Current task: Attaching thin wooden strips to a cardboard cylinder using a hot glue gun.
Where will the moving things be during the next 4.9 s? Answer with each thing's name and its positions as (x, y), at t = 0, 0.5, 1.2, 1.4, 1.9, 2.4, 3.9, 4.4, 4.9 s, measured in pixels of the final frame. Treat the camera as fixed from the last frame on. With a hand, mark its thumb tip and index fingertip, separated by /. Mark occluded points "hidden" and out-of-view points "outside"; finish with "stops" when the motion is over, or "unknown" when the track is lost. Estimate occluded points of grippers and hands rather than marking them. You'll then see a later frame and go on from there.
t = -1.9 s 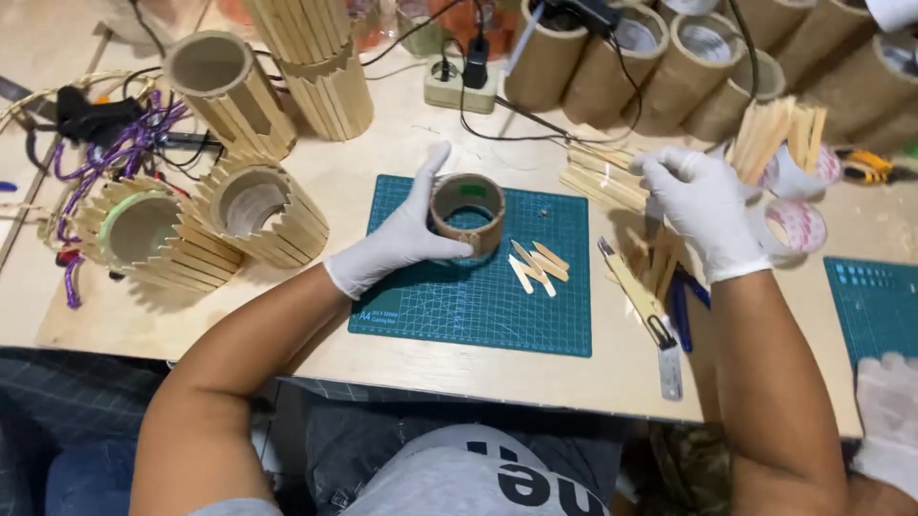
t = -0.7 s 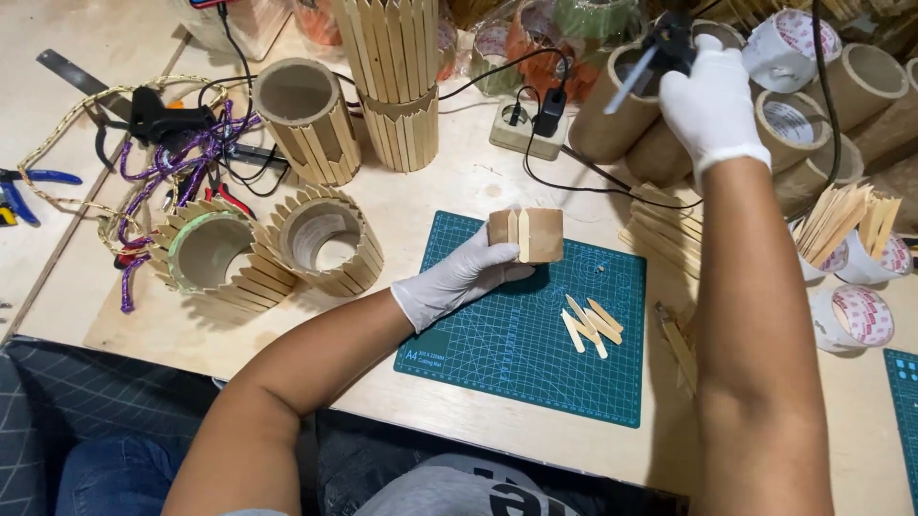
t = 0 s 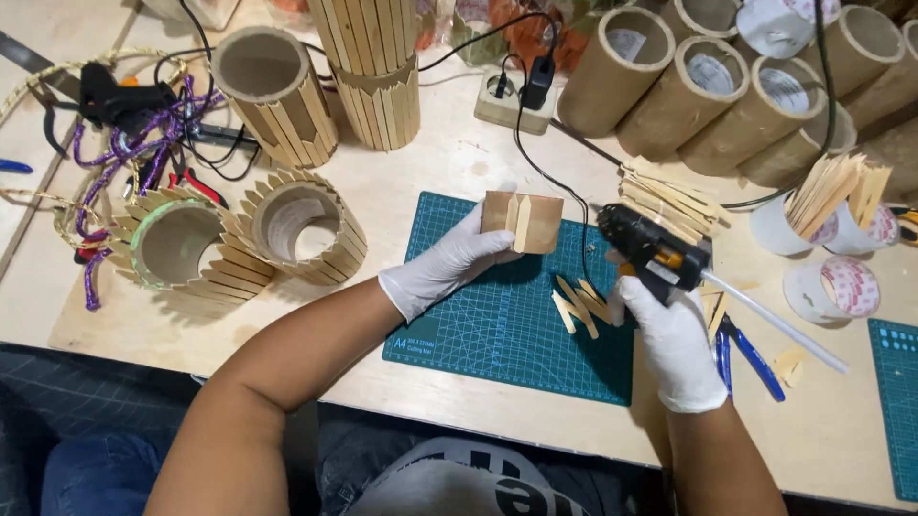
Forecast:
black hot glue gun with glue stick: (653, 249) (613, 257) (609, 268) (604, 272) (602, 269) (604, 268) (605, 260) (598, 262) (597, 261)
right hand: (609, 274)/(596, 294) (586, 283)/(569, 296) (580, 297)/(583, 311) (584, 299)/(575, 291) (585, 292)/(574, 291) (585, 291)/(574, 294) (583, 287)/(575, 306) (582, 293)/(575, 293) (580, 292)/(572, 294)

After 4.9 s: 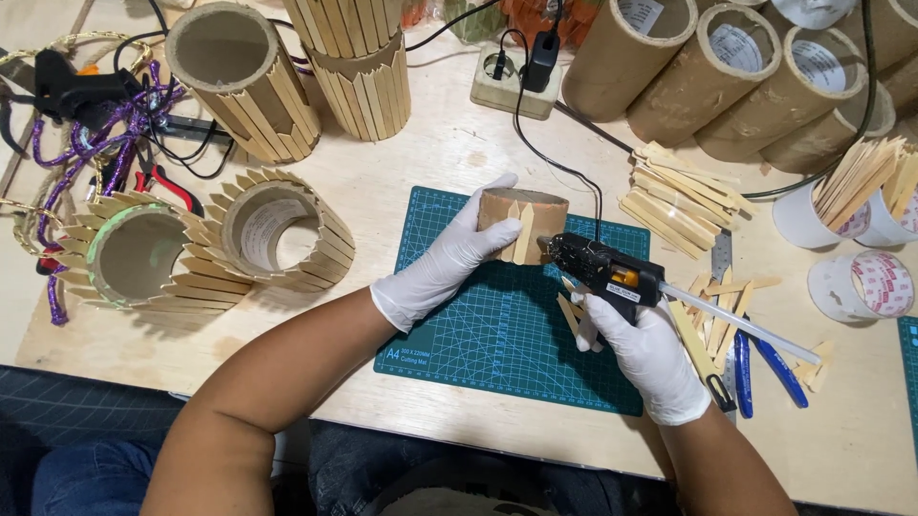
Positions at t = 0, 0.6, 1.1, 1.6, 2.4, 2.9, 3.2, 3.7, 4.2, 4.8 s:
short cardboard cylinder with wooden strips: (522, 225) (521, 225) (520, 225) (521, 226) (520, 226) (517, 223) (516, 222) (514, 208) (518, 219) (526, 232)
black hot glue gun with glue stick: (607, 269) (606, 269) (605, 271) (606, 269) (604, 272) (604, 276) (599, 279) outside outside (695, 51)
left hand: (526, 223)/(515, 174) (523, 220)/(513, 174) (522, 220)/(513, 175) (524, 220)/(514, 175) (522, 219)/(512, 175) (519, 221)/(507, 172) (516, 235)/(502, 162) (495, 214)/(518, 180) (503, 219)/(523, 182) (521, 235)/(527, 182)
right hand: (587, 301)/(578, 303) (587, 301)/(581, 301) (587, 300)/(578, 303) (585, 298)/(576, 302) (579, 298)/(570, 300) (581, 296)/(577, 304) (593, 299)/(601, 292) (698, 42)/(693, 7) outside (607, 259)/(592, 250)

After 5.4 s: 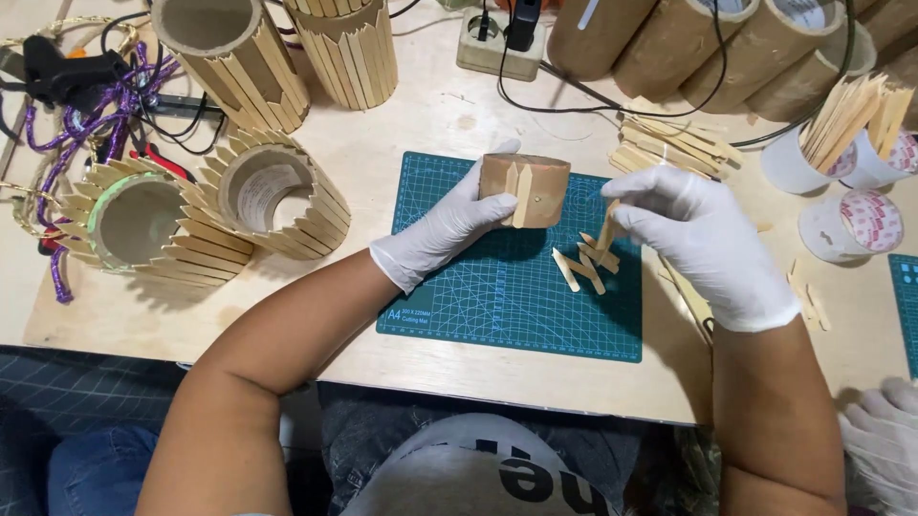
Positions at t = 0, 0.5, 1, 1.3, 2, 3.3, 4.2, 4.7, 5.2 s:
pointed thin wooden strip: (608, 226) (554, 215) (547, 214) (547, 213) (539, 201) stops
left hand: (526, 199)/(520, 141) (528, 212)/(523, 146) (529, 219)/(524, 151) (532, 218)/(525, 152) (529, 206)/(519, 145) stops
right hand: (609, 218)/(598, 188) (564, 208)/(573, 179) (553, 204)/(557, 175) (552, 200)/(557, 173) (539, 233)/(555, 167) stops

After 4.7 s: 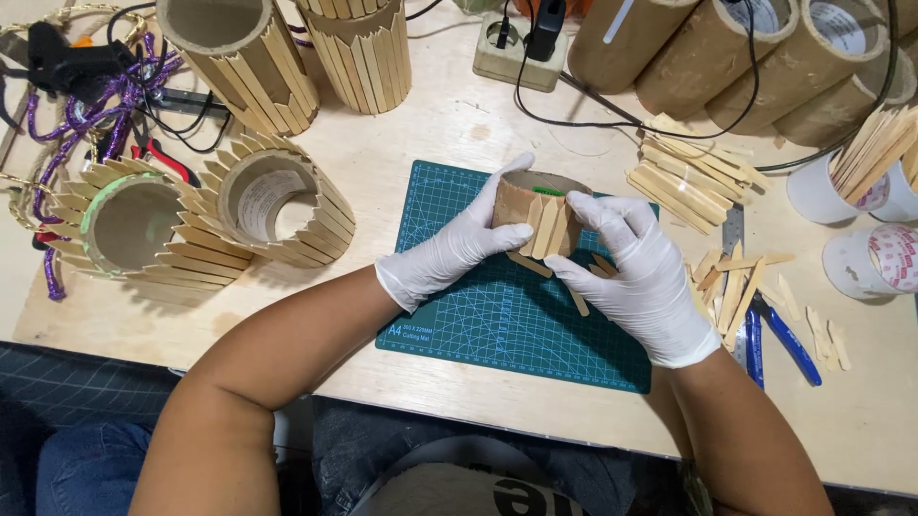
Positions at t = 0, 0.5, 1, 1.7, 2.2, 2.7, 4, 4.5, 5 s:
left hand: (539, 236)/(533, 158) (543, 235)/(535, 157) (549, 252)/(537, 151) (555, 267)/(529, 146) (539, 261)/(525, 154) (536, 236)/(527, 146) (536, 239)/(527, 148) (544, 232)/(526, 149) (546, 228)/(526, 148)
right hand: (551, 260)/(579, 194) (552, 259)/(580, 194) (556, 263)/(580, 195) (548, 262)/(578, 181) (550, 264)/(574, 199) (548, 260)/(576, 184) (548, 262)/(568, 193) (561, 237)/(573, 180) (553, 230)/(565, 185)

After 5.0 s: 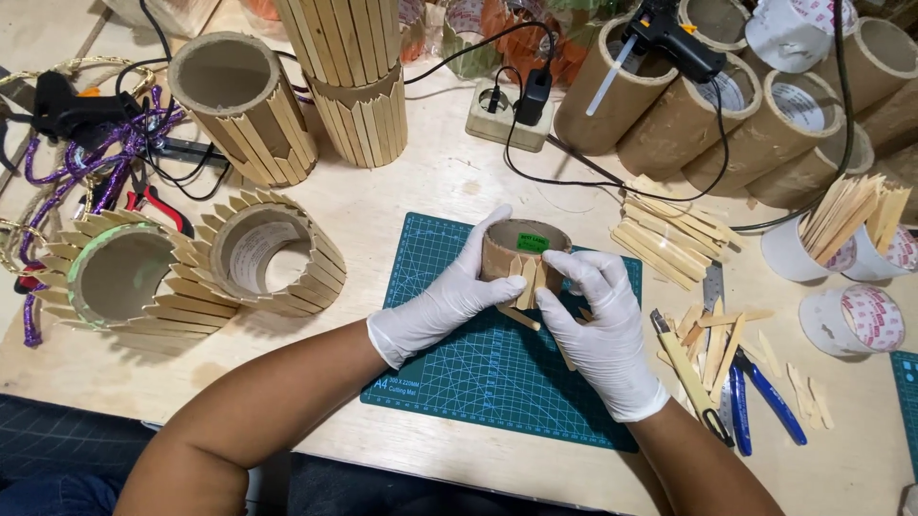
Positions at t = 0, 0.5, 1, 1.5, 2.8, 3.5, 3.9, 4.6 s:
black hot glue gun with glue stick: (674, 40) (674, 40) (674, 40) (674, 40) (674, 40) (666, 34) (653, 20) (672, 298)
pointed thin wooden strip: (539, 281) (537, 285) (537, 285) (539, 285) (535, 283) (518, 278) (516, 278) (524, 275)
left hand: (533, 287)/(514, 209) (531, 291)/(515, 215) (531, 288)/(515, 215) (534, 290)/(517, 218) (532, 293)/(514, 214) (517, 295)/(504, 212) stops
right hand: (540, 289)/(551, 248) (527, 315)/(547, 246) (529, 315)/(551, 246) (530, 315)/(552, 248) (534, 312)/(550, 245) (681, 65)/(699, 20) (668, 52)/(688, 10) (620, 326)/(625, 285)

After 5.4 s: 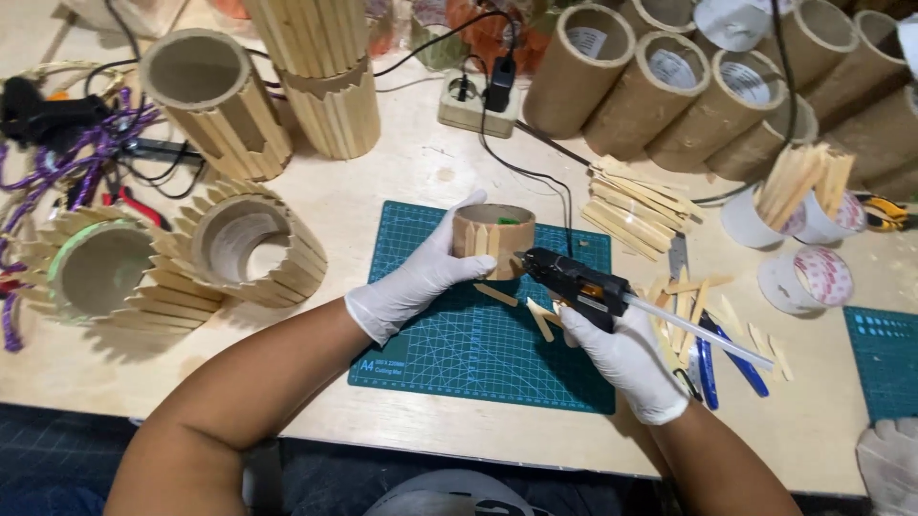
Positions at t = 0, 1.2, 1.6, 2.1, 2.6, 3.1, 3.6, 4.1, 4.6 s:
right hand: (560, 307)/(560, 292) (555, 308)/(555, 312) (554, 310)/(559, 315) (552, 314)/(559, 315) (548, 315)/(558, 312) (555, 320)/(566, 306) (554, 318)/(566, 308) (553, 317)/(565, 303) (553, 312)/(565, 298)

